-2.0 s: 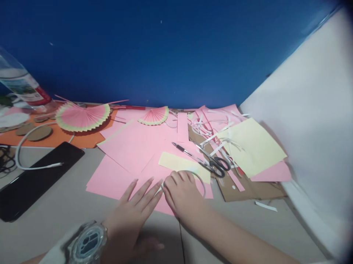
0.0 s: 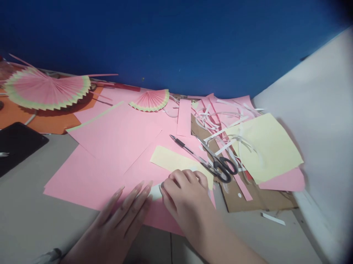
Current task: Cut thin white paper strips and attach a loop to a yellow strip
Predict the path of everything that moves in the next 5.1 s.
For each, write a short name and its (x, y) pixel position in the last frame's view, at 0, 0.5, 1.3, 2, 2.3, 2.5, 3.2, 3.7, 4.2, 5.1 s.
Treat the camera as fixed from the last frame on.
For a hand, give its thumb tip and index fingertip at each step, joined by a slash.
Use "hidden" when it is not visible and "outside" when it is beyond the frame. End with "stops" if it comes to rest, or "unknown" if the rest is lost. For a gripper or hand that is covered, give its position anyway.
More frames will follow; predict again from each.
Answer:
thin white tape roll: (190, 187) (190, 186) (192, 181) (200, 182) (201, 183) (201, 182) (192, 184) (189, 184) (193, 183) (193, 186)
wide yellow paper strip: (182, 164) (182, 164) (182, 164) (182, 164) (182, 164) (182, 164) (170, 167) stops
left hand: (146, 249)/(153, 201) (145, 246)/(154, 201) (147, 259)/(153, 201) (150, 261)/(155, 202) unknown
right hand: (168, 187)/(169, 191) (167, 185)/(169, 191) (166, 183)/(170, 184) (169, 181)/(173, 184) (169, 180)/(174, 183) (168, 181)/(175, 182) (169, 192)/(173, 195) (167, 187)/(169, 190) stops

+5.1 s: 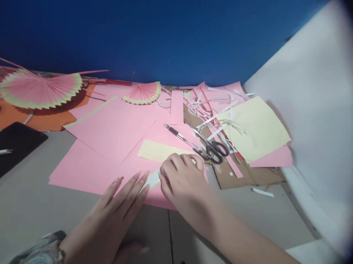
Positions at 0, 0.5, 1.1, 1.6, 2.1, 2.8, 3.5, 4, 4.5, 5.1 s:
thin white tape roll: (186, 169) (192, 165) (189, 164) (189, 164) (186, 165) (181, 165) stops
narrow whitish paper strip: (153, 180) (153, 179) (153, 179) (162, 172) (155, 174) (153, 176) stops
wide yellow paper strip: (167, 153) (167, 153) (167, 153) (167, 153) (167, 153) (176, 150) stops
left hand: (147, 240)/(152, 188) (150, 241)/(151, 188) (148, 242)/(151, 188) (162, 221)/(164, 178) (143, 219)/(155, 183) (148, 230)/(153, 185) (147, 233)/(153, 187) (148, 233)/(153, 186) (147, 230)/(155, 187) (149, 236)/(154, 188)
right hand: (165, 172)/(165, 174) (168, 169)/(170, 169) (168, 167)/(169, 171) (167, 168)/(169, 169) (163, 177)/(165, 168) (162, 175)/(164, 177) (160, 171)/(163, 175) stops

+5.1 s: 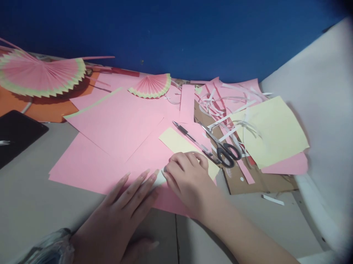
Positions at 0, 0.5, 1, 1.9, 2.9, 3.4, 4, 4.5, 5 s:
thin white tape roll: (190, 166) (189, 168) (188, 170) (188, 170) (187, 171) (188, 171) (188, 171) (188, 172) (186, 174)
narrow whitish paper strip: (160, 179) (157, 182) (158, 183) stops
left hand: (154, 239)/(161, 190) (157, 255)/(165, 193) (159, 244)/(165, 190) (160, 242)/(168, 191) (160, 240)/(166, 190) (161, 243)/(166, 192) (161, 244)/(167, 192) (161, 242)/(165, 189) (160, 240)/(166, 189)
right hand: (168, 169)/(169, 173) (168, 176)/(171, 181) (167, 176)/(170, 181) (169, 178)/(171, 181) (168, 179)/(170, 184) (168, 179)/(170, 184) (167, 178)/(170, 183) (168, 179)/(172, 185) (168, 182)/(170, 189)

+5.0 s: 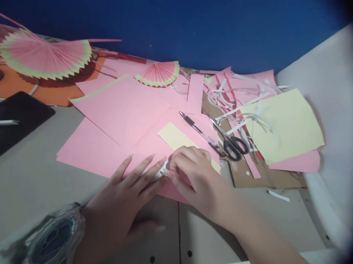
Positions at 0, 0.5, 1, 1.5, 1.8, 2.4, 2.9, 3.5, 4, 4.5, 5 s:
wide yellow paper strip: (184, 142) (189, 141) (189, 141) (185, 144) (185, 145) (198, 144) stops
left hand: (163, 223)/(170, 177) (161, 221)/(172, 180) (158, 224)/(170, 179) (162, 224)/(170, 179) (161, 223)/(169, 179) (160, 230)/(173, 183) (158, 232)/(171, 182) (157, 230)/(166, 177) (158, 232)/(165, 176) (160, 231)/(166, 177) (160, 224)/(167, 178)
right hand: (173, 170)/(175, 176) (174, 168)/(176, 174) (176, 166)/(176, 173) (173, 170)/(175, 178) (172, 172)/(174, 181) (174, 167)/(176, 171) (175, 166)/(177, 170) (177, 166)/(177, 171) (177, 168)/(177, 172) stops

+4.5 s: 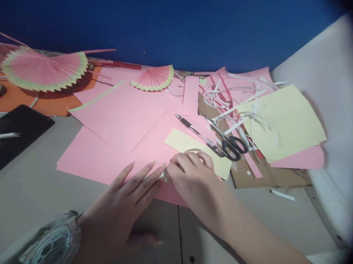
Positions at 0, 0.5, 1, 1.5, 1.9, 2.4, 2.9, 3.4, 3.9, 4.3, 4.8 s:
thin white tape roll: (194, 165) (193, 165) (206, 162) (202, 161) (197, 161) (196, 159) (197, 160) (197, 160) (199, 160) (199, 160) hidden
narrow whitish paper strip: (163, 175) (164, 176) (169, 173) (165, 173) (163, 172) (167, 171) (166, 171) (166, 173) (166, 172) (167, 169) (170, 170)
wide yellow paper strip: (196, 146) (196, 146) (198, 143) (196, 141) (197, 144) (199, 144) (199, 144) (199, 144) (202, 144) stops
left hand: (160, 237)/(165, 181) (160, 230)/(166, 182) (158, 219)/(171, 180) (155, 213)/(166, 178) (159, 222)/(168, 180) (158, 221)/(166, 179) (159, 221)/(166, 178) (160, 225)/(167, 179) (159, 224)/(169, 179) (166, 219)/(171, 175) (163, 216)/(172, 176)
right hand: (180, 173)/(174, 177) (177, 172)/(174, 175) (178, 166)/(183, 166) (178, 171)/(178, 168) (179, 171)/(180, 175) (177, 167)/(178, 171) (177, 167)/(177, 172) (175, 165)/(176, 170) (174, 165)/(178, 168) (172, 166)/(179, 166) (183, 165)/(186, 169)

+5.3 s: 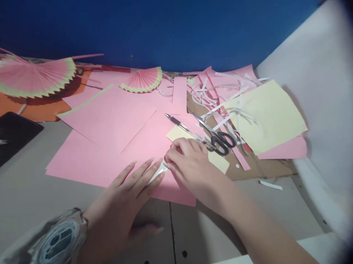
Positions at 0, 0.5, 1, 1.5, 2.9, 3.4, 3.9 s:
narrow whitish paper strip: (158, 172) (159, 168) (161, 167) (161, 168) (147, 178) (134, 188) (141, 181)

